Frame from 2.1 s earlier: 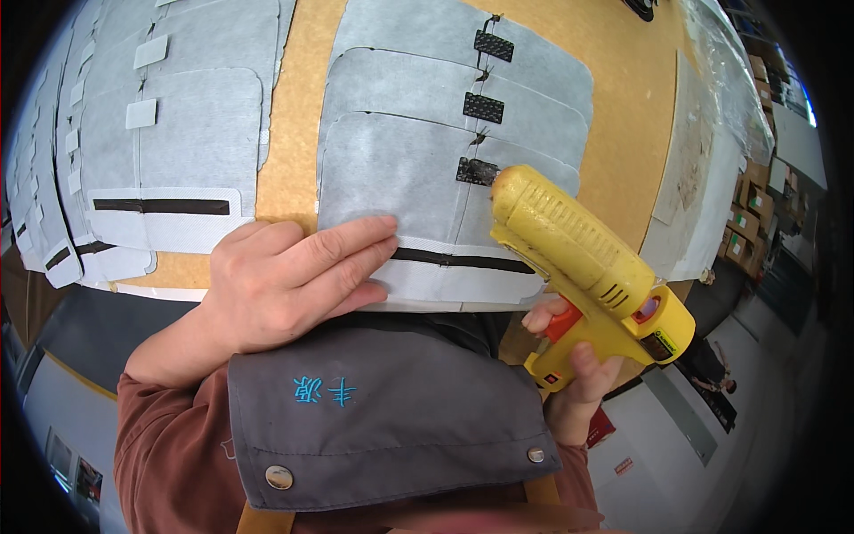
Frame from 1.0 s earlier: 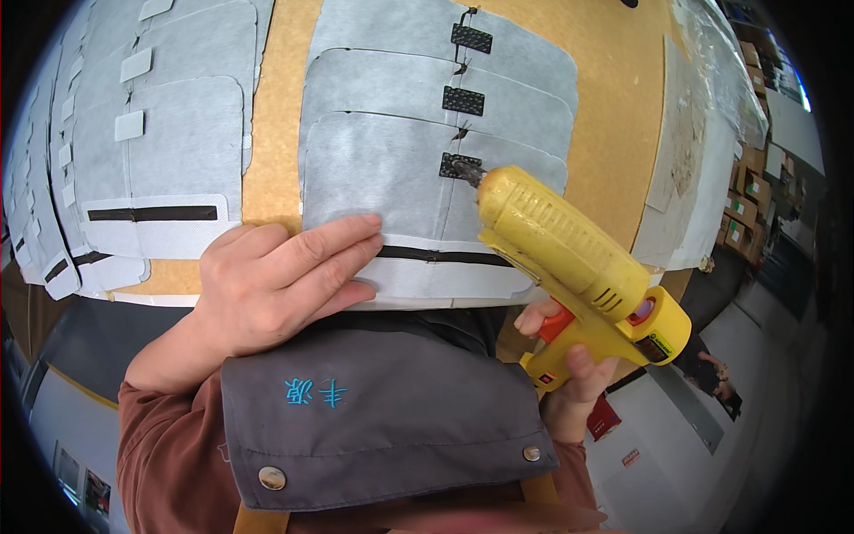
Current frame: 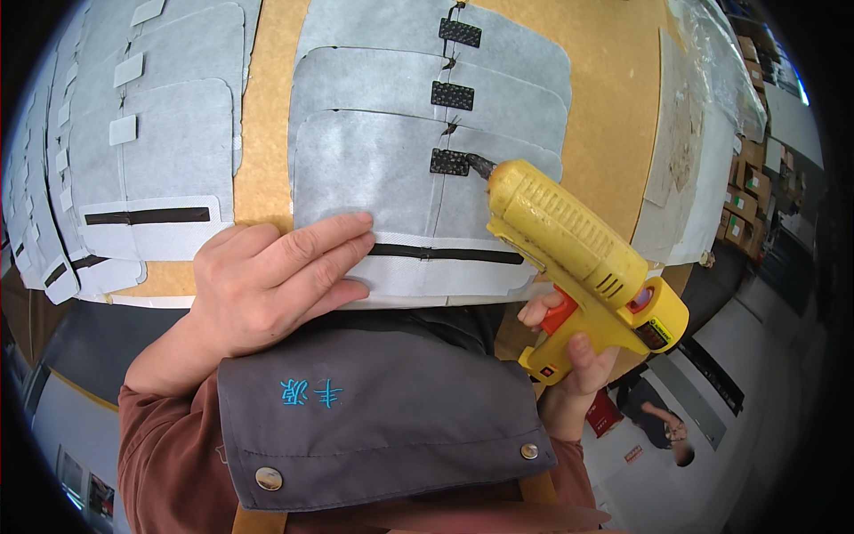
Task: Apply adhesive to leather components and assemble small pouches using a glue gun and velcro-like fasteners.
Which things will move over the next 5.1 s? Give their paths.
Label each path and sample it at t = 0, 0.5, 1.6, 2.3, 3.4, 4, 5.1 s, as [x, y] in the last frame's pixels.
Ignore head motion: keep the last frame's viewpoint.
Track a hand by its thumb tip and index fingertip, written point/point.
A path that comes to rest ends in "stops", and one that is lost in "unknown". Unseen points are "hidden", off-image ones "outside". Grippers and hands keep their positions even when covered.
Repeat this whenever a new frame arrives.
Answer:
yellow hot glue gun: [579, 267] [580, 275] [579, 258] [591, 274] [579, 270] [575, 273] [683, 217]
left hand: [350, 289]/[356, 241] [357, 285]/[364, 237] [358, 282]/[364, 239] [360, 283]/[366, 237] [354, 281]/[360, 235] [359, 283]/[370, 235] [303, 293]/[282, 208]
right hand: [578, 336]/[558, 281] [579, 344]/[558, 292] [583, 332]/[568, 270] [586, 343]/[576, 278] [576, 342]/[571, 274] [565, 342]/[568, 270] [688, 242]/[671, 216]

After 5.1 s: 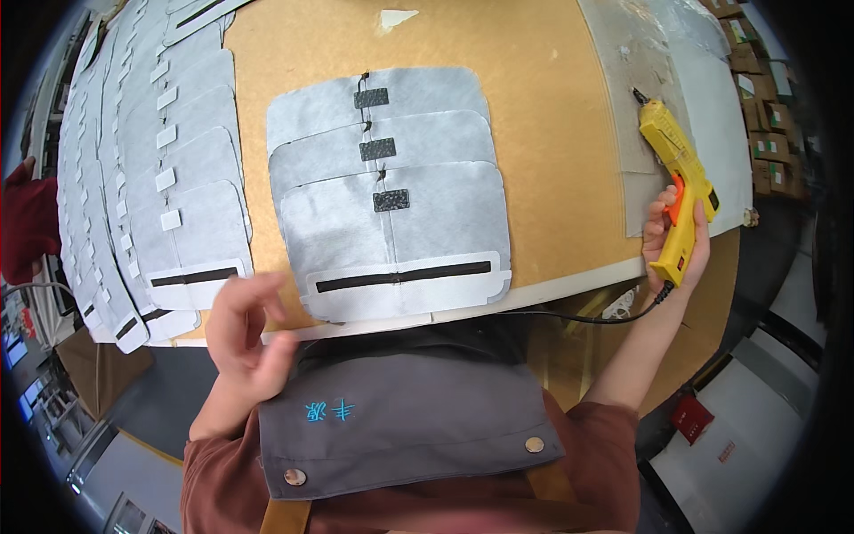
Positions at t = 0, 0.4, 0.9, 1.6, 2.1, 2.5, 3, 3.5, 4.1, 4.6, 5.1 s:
small white rectangular tab: hidden [331, 312] [390, 315] [401, 259] [394, 206] [397, 201] [399, 203] [388, 197] stops
left hand: [298, 324]/[274, 265] [319, 340]/[339, 264] [374, 306]/[394, 251] [365, 275]/[361, 265] [364, 260]/[372, 228] [361, 253]/[385, 209] [354, 254]/[386, 211] [352, 248]/[386, 207] [342, 233]/[348, 174] [353, 244]/[359, 206] [355, 240]/[361, 204]
right hand: [700, 205]/[673, 183] [682, 231]/[671, 224] [464, 306]/[487, 287] [419, 265]/[433, 258] [405, 212]/[427, 219] [415, 216]/[435, 219] [426, 251]/[408, 207] [419, 244]/[409, 196] [675, 72]/[671, 68] outside outside

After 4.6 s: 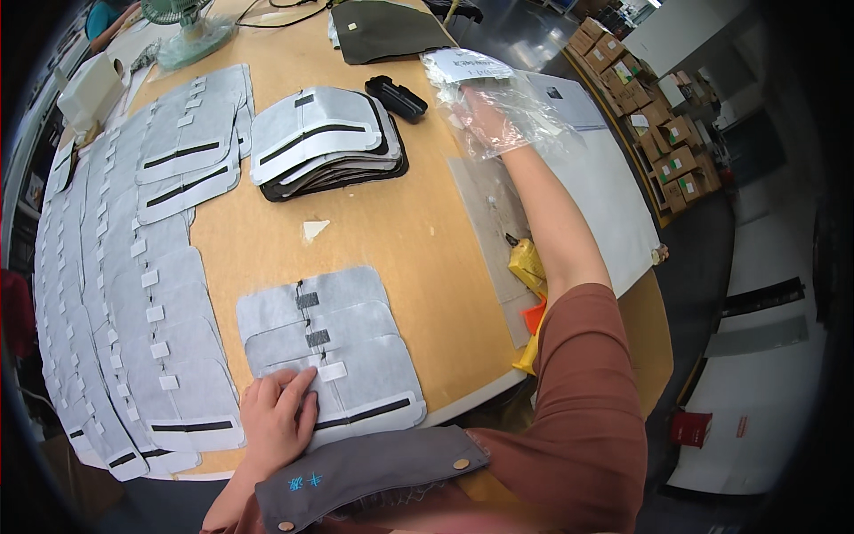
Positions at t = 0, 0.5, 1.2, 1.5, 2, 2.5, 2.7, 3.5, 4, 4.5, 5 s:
yellow hot glue gun: [532, 280] [532, 280] [532, 280] [532, 280] [532, 280] [532, 280] [532, 280] [546, 277] [561, 271] [624, 306] [412, 346]
handful of white tabs: hidden hidden hidden [551, 150] [329, 408] [359, 385] [370, 390] [270, 440] hidden hidden hidden
left hand: [309, 398]/[309, 372] [310, 395]/[310, 371] [314, 389]/[311, 362] [306, 390]/[299, 363] [287, 374]/[339, 363] [327, 356]/[363, 331] [343, 357]/[376, 335] [253, 401]/[271, 405] [262, 411]/[272, 441] [293, 408]/[293, 409] [292, 397]/[284, 374]
right hand: [455, 107]/[460, 92] [454, 97]/[462, 90] [511, 93]/[515, 98] [540, 133]/[544, 144] [317, 393]/[320, 389] [414, 407]/[374, 396] [388, 429]/[363, 405] [532, 312]/[562, 308] [550, 309]/[554, 299] [603, 374]/[595, 313] [445, 402]/[429, 354]

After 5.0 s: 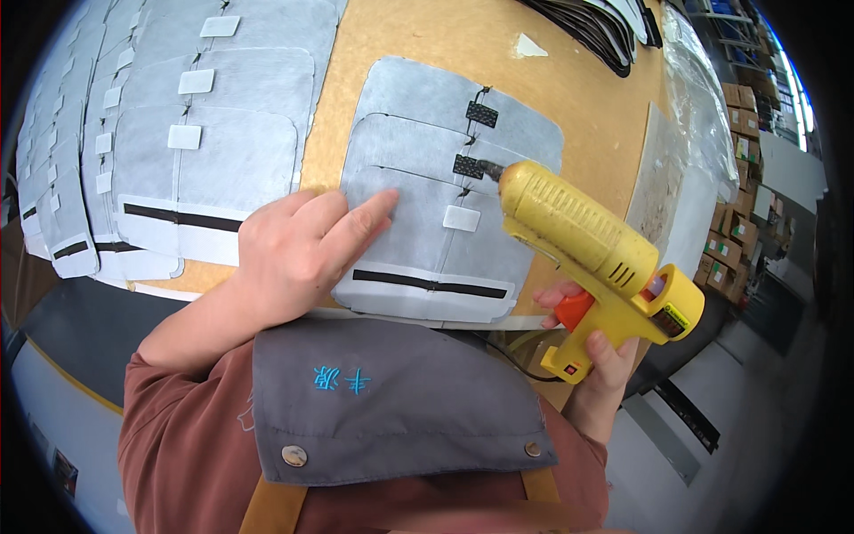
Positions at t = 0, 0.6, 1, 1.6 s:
yellow hot glue gun: [598, 260] [573, 255] [575, 254] [570, 246]
right hand: [592, 339]/[576, 269] [577, 326]/[568, 262] [577, 325]/[568, 264] [570, 317]/[556, 263]

